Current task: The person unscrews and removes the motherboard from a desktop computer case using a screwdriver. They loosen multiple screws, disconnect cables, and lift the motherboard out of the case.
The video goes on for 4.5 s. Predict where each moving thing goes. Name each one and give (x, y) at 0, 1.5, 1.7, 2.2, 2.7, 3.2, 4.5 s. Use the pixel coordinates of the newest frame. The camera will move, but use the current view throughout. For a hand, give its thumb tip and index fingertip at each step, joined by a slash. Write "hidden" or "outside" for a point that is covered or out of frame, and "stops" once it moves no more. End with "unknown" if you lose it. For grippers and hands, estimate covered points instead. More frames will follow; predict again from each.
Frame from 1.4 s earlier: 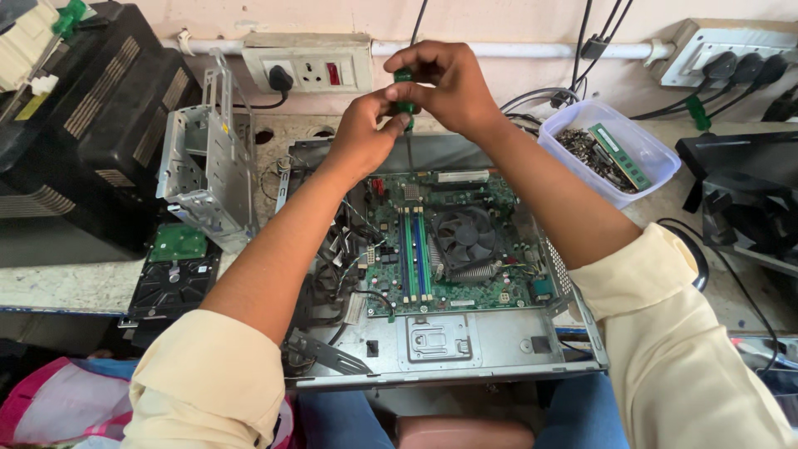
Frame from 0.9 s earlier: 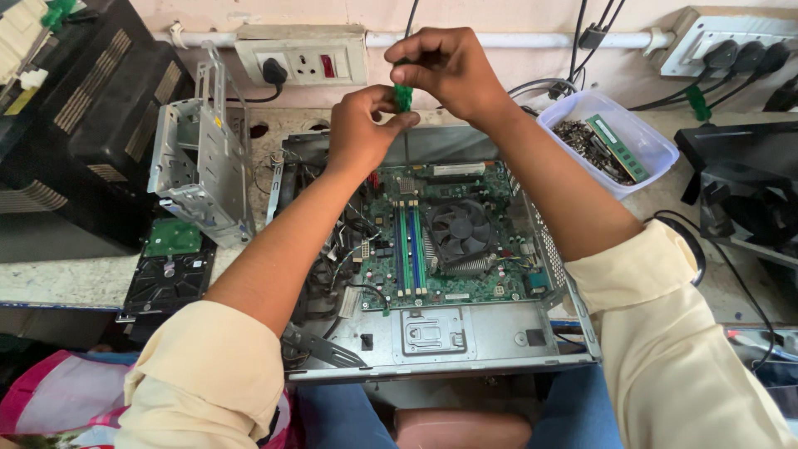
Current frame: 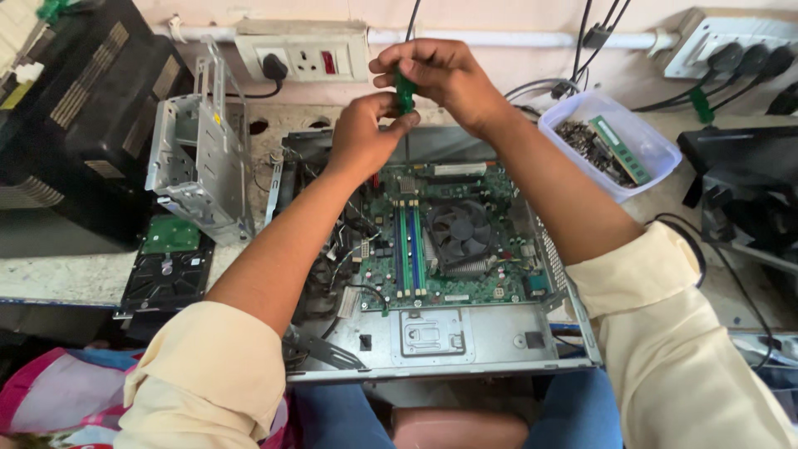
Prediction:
green-handled screwdriver: (405, 110) (413, 117) (412, 118) (454, 122) (462, 125) (462, 128) (575, 121)
left hand: (418, 118)/(408, 112) (422, 141)/(404, 116) (424, 148)/(407, 109) (395, 170)/(416, 113) (392, 157)/(418, 104) (395, 163)/(417, 108) (466, 154)/(464, 70)
right hand: (403, 65)/(383, 62) (399, 89)/(390, 77) (403, 96)/(389, 77) (467, 113)/(464, 79) (476, 115)/(475, 80) (476, 115)/(474, 82) (539, 137)/(543, 126)

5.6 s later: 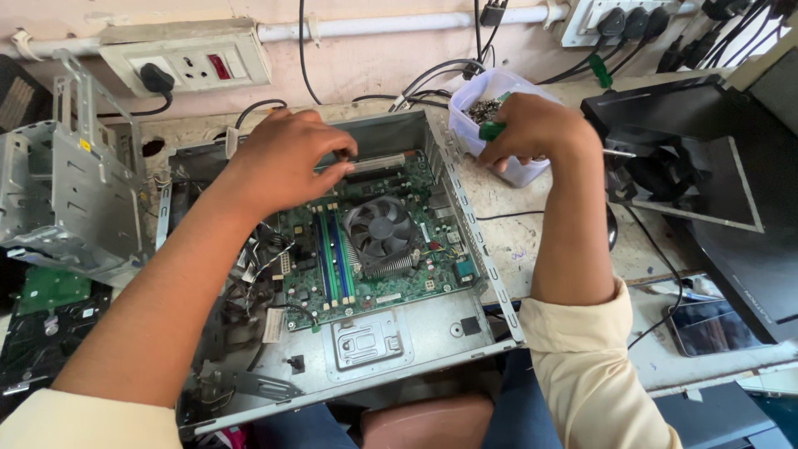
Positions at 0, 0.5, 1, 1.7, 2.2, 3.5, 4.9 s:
green-handled screwdriver: (511, 133) (500, 144) (480, 60) (464, 244) (465, 250) (469, 250) (456, 264)
left hand: (348, 171)/(349, 156) (335, 175)/(331, 160) (341, 187)/(339, 174) (344, 195)/(345, 179) (346, 194)/(346, 180) (345, 202)/(343, 188) (448, 289)/(456, 273)
right hand: (485, 165)/(503, 161) (479, 182)/(505, 172) (471, 74)/(477, 32) (468, 224)/(487, 207) (473, 231)/(491, 220) (548, 222)/(521, 253) (510, 206)/(519, 254)

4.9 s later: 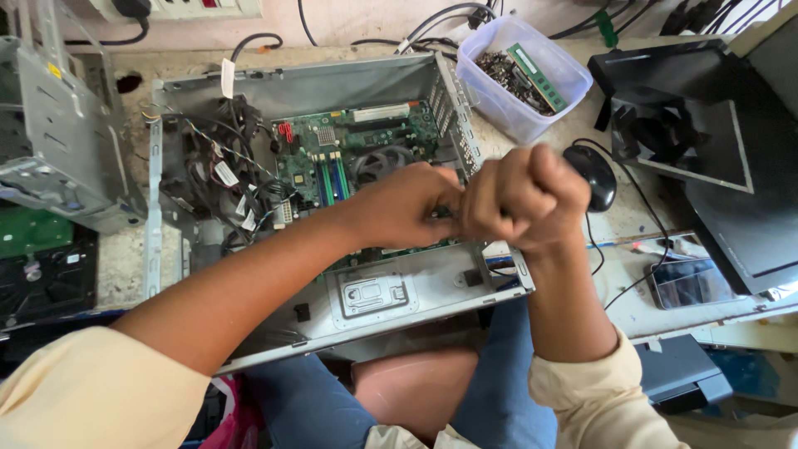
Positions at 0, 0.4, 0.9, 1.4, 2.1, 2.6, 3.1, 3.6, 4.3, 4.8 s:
green-handled screwdriver: (480, 212) (490, 214) (479, 212) (489, 206) (489, 204) (485, 207) (491, 202) (489, 221) (626, 75) (578, 95)
left hand: (461, 240)/(470, 224) (464, 236)/(469, 230) (465, 239)/(469, 231) (470, 238)/(460, 228) (477, 236)/(472, 225) (470, 242)/(452, 225) (464, 261)/(450, 233) (456, 258)/(450, 234) (454, 254)/(442, 245) (497, 222)/(490, 213)
right hand: (547, 150)/(544, 204) (543, 188)/(513, 181) (480, 197)/(479, 169) (503, 186)/(485, 165) (505, 193)/(490, 166) (506, 186)/(491, 155) (502, 185)/(498, 154) (505, 215)/(492, 188) (712, 36)/(717, 1) (615, 58)/(627, 35)

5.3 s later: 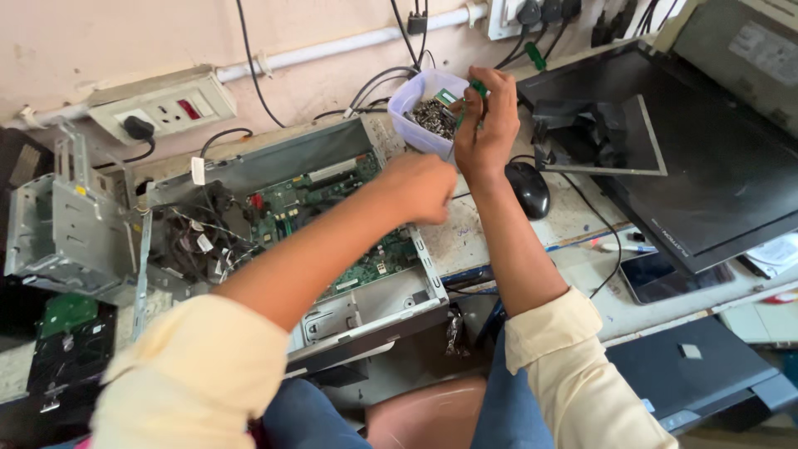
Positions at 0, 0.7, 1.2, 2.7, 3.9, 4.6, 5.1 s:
green-handled screwdriver: (464, 112) (457, 102) (457, 116) (253, 274) (222, 281) (232, 287) (251, 268)
left hand: (432, 213)/(432, 207) (336, 217)/(328, 204) (274, 220)/(273, 203) (296, 290)/(293, 276) (302, 292)/(317, 272) (293, 305)/(308, 282) (299, 300)/(312, 280)
right hand: (474, 88)/(474, 73) (457, 92)/(460, 76) (477, 73)/(481, 48) (245, 284)/(229, 251) (211, 242)/(283, 248) (234, 273)/(220, 273) (248, 244)/(230, 255)

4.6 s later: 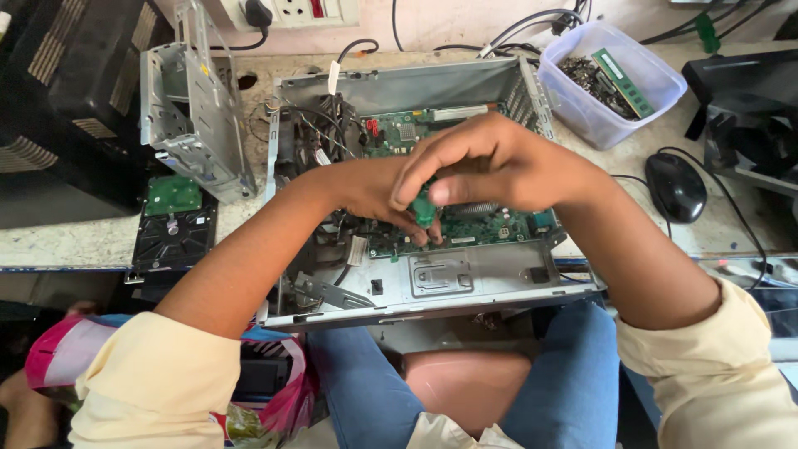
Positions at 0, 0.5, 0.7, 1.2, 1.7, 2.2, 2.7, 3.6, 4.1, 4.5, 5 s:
green-handled screwdriver: (424, 212) (438, 195) (433, 199) (438, 192) (434, 189) (454, 198) (450, 188) (440, 202) (438, 190) (443, 189) (454, 176)
left hand: (425, 244)/(441, 224) (431, 241)/(445, 223) (430, 243)/(438, 226) (427, 237)/(438, 224) (429, 244)/(437, 227) (422, 259)/(429, 222) (425, 253)/(433, 231) (429, 243)/(442, 222) (429, 241)/(441, 223) (425, 250)/(434, 205) (410, 253)/(428, 229)
right hand: (432, 196)/(413, 191) (446, 167)/(418, 174) (440, 195)/(415, 185) (430, 216)/(403, 177) (430, 217)/(402, 178) (424, 223)/(399, 177) (420, 221)/(412, 162) (413, 204)/(402, 164) (412, 210)/(407, 177) (418, 219)/(408, 171) (428, 177)/(419, 144)

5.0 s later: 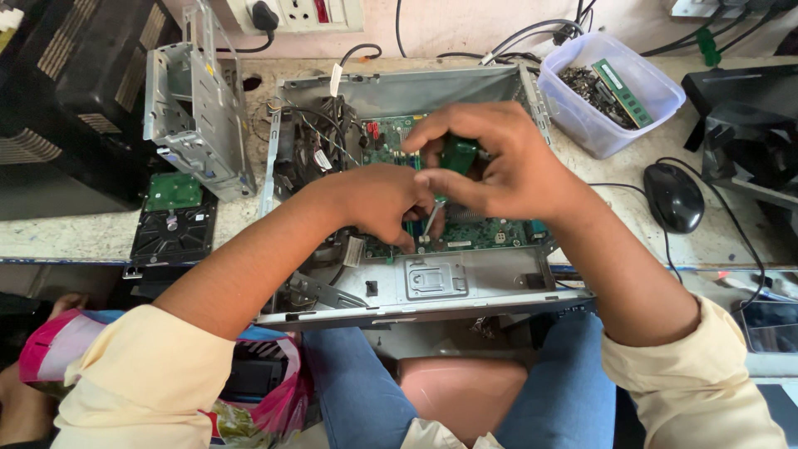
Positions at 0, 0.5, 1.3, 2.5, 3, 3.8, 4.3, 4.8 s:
green-handled screwdriver: (449, 177) (593, 99) (637, 77) (581, 66) (533, 104) (534, 113) (526, 113) (540, 107)
small silver screw: hidden (422, 250) (457, 211) hidden hidden hidden (465, 186) (456, 190)
left hand: (405, 253)/(424, 231) (406, 248)/(433, 248) (452, 218)/(458, 210) (439, 193)/(464, 168) (432, 188)/(455, 176) (437, 189)/(459, 172) (434, 189)/(454, 169) (445, 190)/(453, 166)
right hand: (424, 177)/(416, 145) (639, 16)/(643, 30) (712, 45)/(704, 60) (636, 16)/(657, 4) (576, 42)/(579, 37) (552, 81)/(563, 60) (549, 84)/(562, 64) (592, 58)/(598, 41)

